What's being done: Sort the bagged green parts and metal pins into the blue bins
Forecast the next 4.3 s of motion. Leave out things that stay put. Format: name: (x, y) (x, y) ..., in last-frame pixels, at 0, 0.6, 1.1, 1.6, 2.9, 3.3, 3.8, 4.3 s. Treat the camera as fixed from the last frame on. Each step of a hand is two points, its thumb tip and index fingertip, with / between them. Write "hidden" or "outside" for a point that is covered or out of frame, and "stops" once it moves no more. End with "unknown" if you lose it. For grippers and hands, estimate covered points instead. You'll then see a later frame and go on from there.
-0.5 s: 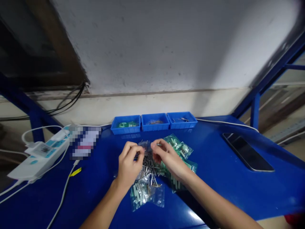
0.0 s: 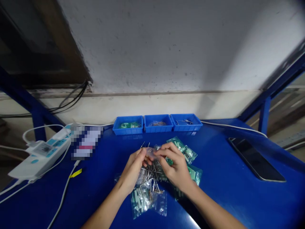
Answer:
small clear bag of pins: (151, 153) (154, 151) (158, 152) (156, 154) hidden hidden hidden hidden
small clear bag of pins: (121, 181) (121, 181) (121, 181) (121, 181) (124, 179) (123, 169) (120, 171) (116, 168)
left hand: (147, 150)/(154, 153) (145, 154)/(151, 153) (151, 153)/(156, 158) (149, 157)/(152, 158) (127, 175)/(126, 169) (126, 162)/(124, 162) (124, 163)/(122, 164) (119, 166)/(119, 162)
right hand: (161, 156)/(154, 155) (157, 152)/(155, 165) (164, 153)/(164, 154) (159, 155)/(155, 158) unknown

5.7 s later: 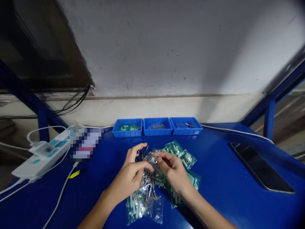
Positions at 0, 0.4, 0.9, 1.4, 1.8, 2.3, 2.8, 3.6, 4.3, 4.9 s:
small clear bag of pins: (151, 159) (152, 159) (154, 155) (150, 158) (172, 135) hidden hidden hidden hidden hidden
silver metal pin: hidden hidden hidden hidden hidden (136, 161) (143, 158) (146, 160) hidden hidden
silver metal pin: hidden hidden hidden hidden hidden (136, 165) hidden hidden (137, 167) (145, 163)
left hand: (141, 168)/(153, 173) (146, 157)/(151, 167) (149, 166)/(155, 162) (144, 159)/(146, 160) (141, 158)/(147, 157) (131, 158)/(133, 159) (138, 154)/(139, 161) (140, 157)/(141, 162) (131, 165)/(132, 167) (142, 160)/(145, 158)
right hand: (157, 156)/(154, 156) (161, 167)/(152, 167) (157, 159)/(154, 158) (156, 163)/(151, 163) (175, 140)/(172, 139) (174, 122)/(174, 113) (151, 162)/(147, 157) (149, 162)/(148, 162) (178, 138)/(185, 129) (150, 164)/(149, 164)

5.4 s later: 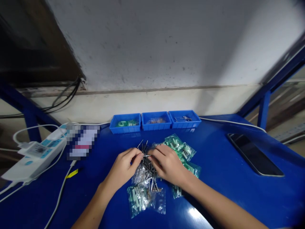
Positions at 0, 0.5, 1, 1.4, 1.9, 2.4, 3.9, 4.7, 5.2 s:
silver metal pin: (147, 156) (147, 156) (183, 116) hidden hidden hidden hidden hidden hidden
silver metal pin: hidden hidden (140, 160) (147, 157) (150, 160) (151, 156) hidden hidden hidden
silver metal pin: hidden hidden hidden hidden hidden hidden (148, 151) (154, 152) (152, 155)
left hand: (141, 155)/(140, 161) (135, 153)/(134, 162) (138, 159)/(138, 161) (143, 154)/(143, 160) (146, 158)/(147, 165) (147, 158)/(148, 159) (141, 149)/(145, 147) (147, 154)/(150, 154) (146, 152)/(149, 152)
right hand: (150, 159)/(148, 157) (155, 156)/(156, 159) (196, 124)/(199, 120) (155, 156)/(153, 151) (154, 161)/(151, 161) (155, 157)/(155, 159) (171, 147)/(168, 138) (168, 162)/(158, 151) (158, 160)/(152, 156)

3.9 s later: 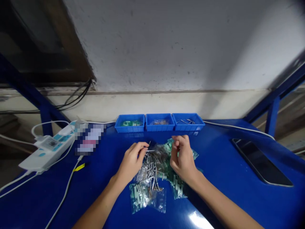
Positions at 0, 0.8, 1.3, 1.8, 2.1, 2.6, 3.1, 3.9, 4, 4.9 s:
silver metal pin: (150, 151) (157, 153) (154, 155) (153, 156) (170, 141) hidden hidden hidden hidden hidden
silver metal pin: hidden hidden hidden hidden hidden (142, 150) (150, 156) (153, 156) (153, 154) hidden
left hand: (144, 149)/(147, 147) (149, 153)/(152, 154) (149, 152)/(152, 152) (149, 153)/(149, 159) (141, 148)/(145, 151) (138, 149)/(139, 150) (147, 150)/(144, 160) (149, 153)/(147, 161) (149, 154)/(149, 160) (141, 149)/(141, 150)
right hand: (173, 148)/(170, 139) (169, 162)/(161, 151) (159, 160)/(154, 156) (155, 160)/(155, 159) (177, 148)/(174, 152) (175, 140)/(174, 139) (156, 157)/(156, 156) (156, 156)/(156, 156) (156, 155)/(157, 158) (191, 131)/(198, 124)

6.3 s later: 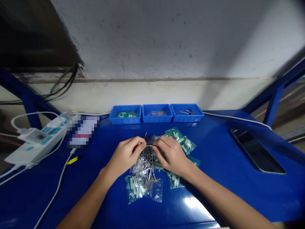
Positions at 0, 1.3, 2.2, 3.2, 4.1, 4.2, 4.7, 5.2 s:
silver metal pin: hidden (138, 141) (152, 147) hidden hidden hidden hidden hidden
silver metal pin: hidden hidden hidden hidden (147, 151) (147, 151) (151, 146) (149, 148)
left hand: (143, 145)/(145, 147) (134, 143)/(135, 144) (148, 147)/(148, 150) (138, 149)/(137, 152) (144, 145)/(148, 142) (145, 147)/(149, 144) (145, 145)/(144, 150) (144, 144)/(141, 152)
right hand: (155, 148)/(153, 149) (166, 136)/(165, 132) (157, 147)/(157, 150) (191, 119)/(195, 113) (150, 154)/(152, 158) (150, 153)/(151, 156) (153, 149)/(152, 149) (155, 150)/(153, 150)

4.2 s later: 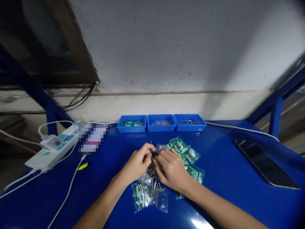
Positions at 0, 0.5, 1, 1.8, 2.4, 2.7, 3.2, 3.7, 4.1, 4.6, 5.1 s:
silver metal pin: (153, 158) (157, 153) (155, 155) (157, 153) (184, 114) hidden hidden hidden hidden hidden hidden
silver metal pin: hidden hidden hidden hidden (150, 143) (152, 141) (159, 154) (159, 149) (159, 150) (188, 129) hidden
left hand: (151, 154)/(154, 152) (151, 152)/(150, 157) (150, 151)/(147, 159) (150, 154)/(151, 158) (151, 143)/(148, 144) (151, 142)/(152, 143) (155, 151)/(157, 150) (152, 149)/(154, 153) (153, 150)/(154, 153) (145, 150)/(148, 150) (151, 150)/(152, 154)
right hand: (156, 160)/(157, 164) (159, 156)/(157, 156) (160, 157)/(158, 157) (168, 154)/(174, 168) (187, 123)/(187, 125) (183, 138)/(183, 146) (162, 156)/(159, 156) (162, 153)/(161, 149) (165, 152)/(163, 153) (191, 135)/(190, 140) (161, 154)/(159, 153)

